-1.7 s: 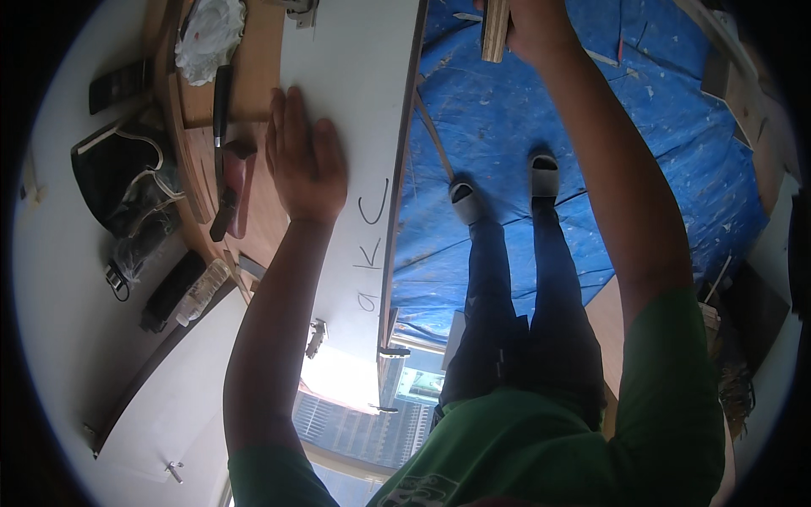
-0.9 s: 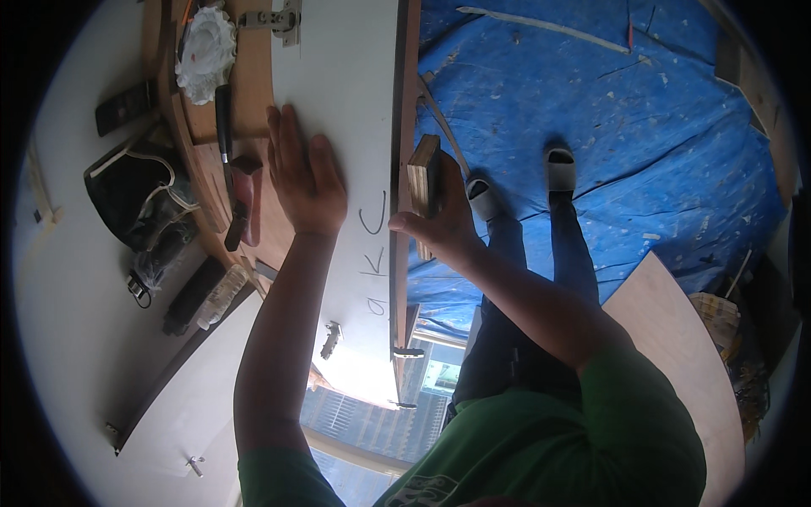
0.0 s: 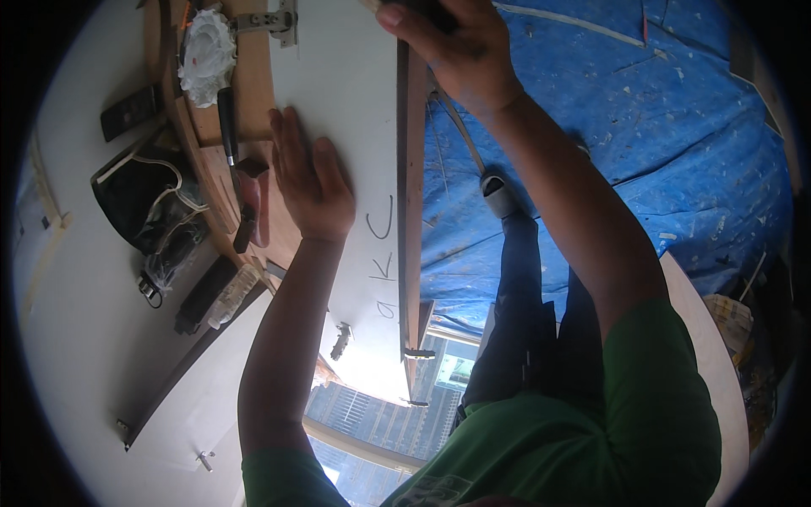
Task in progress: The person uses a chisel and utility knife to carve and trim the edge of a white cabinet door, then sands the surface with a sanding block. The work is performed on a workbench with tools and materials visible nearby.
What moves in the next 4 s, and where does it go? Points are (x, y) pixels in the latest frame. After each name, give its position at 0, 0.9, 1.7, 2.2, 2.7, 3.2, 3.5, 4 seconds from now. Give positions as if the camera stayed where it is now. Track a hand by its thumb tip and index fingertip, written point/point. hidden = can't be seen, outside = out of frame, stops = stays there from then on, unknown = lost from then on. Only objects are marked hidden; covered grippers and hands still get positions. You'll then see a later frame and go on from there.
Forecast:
wooden sanding block: (416, 10) outside (407, 85) (405, 125) (405, 123) (401, 105) (414, 252) (434, 264)
right hand: (375, 40)/outside outside (387, 130)/(399, 40) (386, 167)/(399, 80) (386, 162)/(396, 79) (381, 133)/(392, 53) (403, 274)/(409, 211) (434, 288)/(422, 238)

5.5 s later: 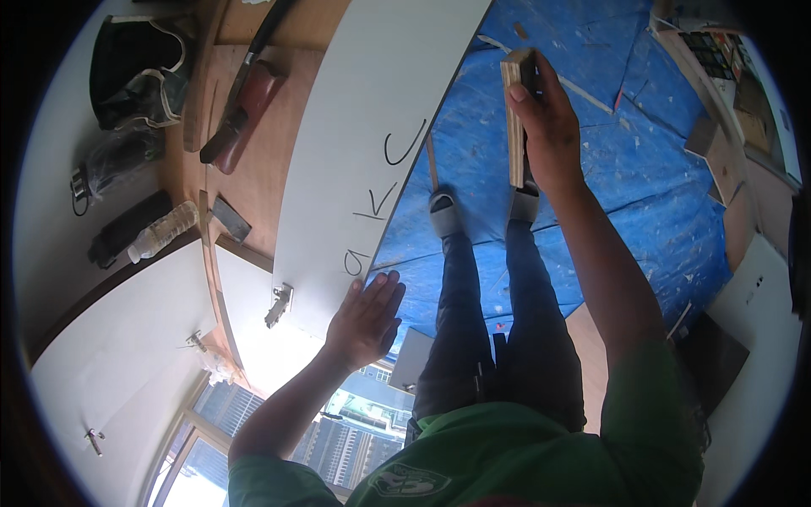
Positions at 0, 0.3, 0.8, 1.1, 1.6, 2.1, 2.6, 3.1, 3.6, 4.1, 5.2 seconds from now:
wooden sanding block: (520, 108) (514, 45) (473, 71) (436, 134) (475, 73) (498, 79) (495, 69) (507, 85) (515, 85) (539, 103) (645, 104)
white cabinet door marked "a k C": (367, 125) (367, 125) (367, 125) (367, 125) (367, 125) (367, 125) (374, 126) (395, 97) (388, 115) (401, 80) (401, 80)
left hand: (395, 319)/(400, 287) (338, 237)/(322, 191) (345, 214)/(321, 165) (345, 212)/(320, 162) (334, 208)/(307, 162) (259, 285)/(251, 271) (292, 318)/(283, 303) (309, 318)/(297, 303) (313, 305)/(301, 289) (335, 311)/(310, 291) (495, 291)/(501, 277)
right hand: (511, 86)/(526, 54) outside (455, 67)/(491, 24) (414, 152)/(456, 92) (466, 22)/outside (504, 20)/(479, 6) (498, 9)/(474, 0) outside outside (546, 66)/(549, 56) (634, 129)/(637, 71)

